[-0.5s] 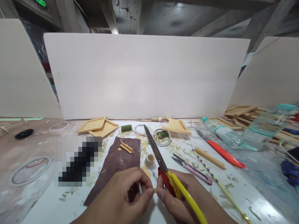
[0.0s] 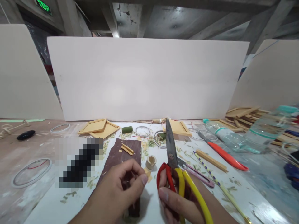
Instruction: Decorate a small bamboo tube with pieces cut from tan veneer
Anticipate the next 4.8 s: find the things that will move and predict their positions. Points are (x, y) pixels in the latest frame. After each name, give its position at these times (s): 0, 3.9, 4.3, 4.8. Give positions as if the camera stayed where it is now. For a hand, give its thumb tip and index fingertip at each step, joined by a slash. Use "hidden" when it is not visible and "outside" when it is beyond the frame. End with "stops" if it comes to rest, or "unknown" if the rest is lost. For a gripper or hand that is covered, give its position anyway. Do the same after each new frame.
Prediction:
large scissors with yellow and red handles: (175, 169) (168, 178) (166, 177) (167, 175)
small oval tan veneer piece: (148, 176) hidden (155, 193) (154, 190)
left hand: (149, 173)/(144, 184) (147, 171)/(138, 181) (154, 196)/(150, 202) (153, 190)/(151, 197)
right hand: (158, 194)/(161, 193) (159, 192)/(164, 202) (150, 192)/(156, 190) (149, 188)/(158, 190)

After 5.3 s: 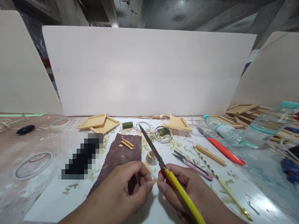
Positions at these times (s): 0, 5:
small oval tan veneer piece: (154, 181) (132, 155)
left hand: (152, 180)/(151, 189) (131, 149)/(122, 164)

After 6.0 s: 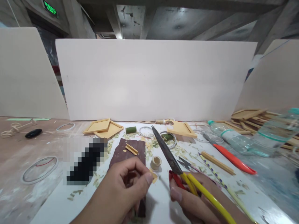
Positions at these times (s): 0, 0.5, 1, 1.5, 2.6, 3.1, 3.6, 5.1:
large scissors with yellow and red handles: (180, 174) (180, 174) (179, 174) (172, 179) (184, 161) (185, 163) (178, 170) (177, 172)
small oval tan veneer piece: (153, 175) (163, 190) (166, 193) (161, 195) (157, 196) stops
larger tan veneer piece: (154, 180) (154, 180) (154, 180) (154, 180) (153, 176) (159, 172) (165, 184) (159, 185)
left hand: (158, 170)/(149, 182) (162, 177)/(157, 194) (160, 196)/(173, 198) (155, 191)/(157, 195) (150, 170)/(151, 179) (157, 167)/(155, 175) (168, 188)/(161, 197) (164, 187)/(158, 198)
right hand: (168, 186)/(176, 204) (163, 193)/(172, 201) (165, 195)/(172, 201) (158, 199)/(169, 200) (169, 165)/(178, 179) (169, 165)/(175, 180) (164, 180)/(171, 188) (162, 181)/(169, 194)

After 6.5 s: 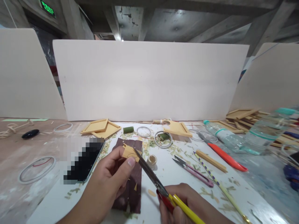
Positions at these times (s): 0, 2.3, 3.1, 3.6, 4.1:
larger tan veneer piece: (130, 154) (130, 159) (129, 162) (131, 169) (131, 169)
left hand: (136, 155)/(133, 165) (135, 159)/(129, 168) (135, 163)/(128, 173) (136, 169)/(127, 177) (133, 171)/(125, 176)

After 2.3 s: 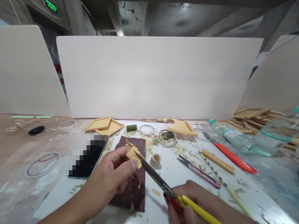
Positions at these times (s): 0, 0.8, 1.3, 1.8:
larger tan veneer piece: (134, 157) (134, 160) (136, 167) (136, 167)
left hand: (140, 157)/(133, 166) (140, 162)/(133, 172) (141, 167)/(132, 176) (138, 169)/(129, 175)

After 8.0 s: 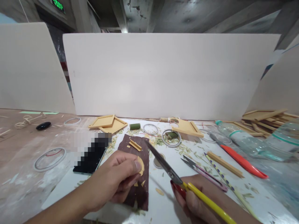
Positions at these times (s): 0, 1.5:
larger tan veneer piece: (140, 166) (163, 188)
left hand: (144, 164)/(130, 183) (169, 188)/(161, 189)

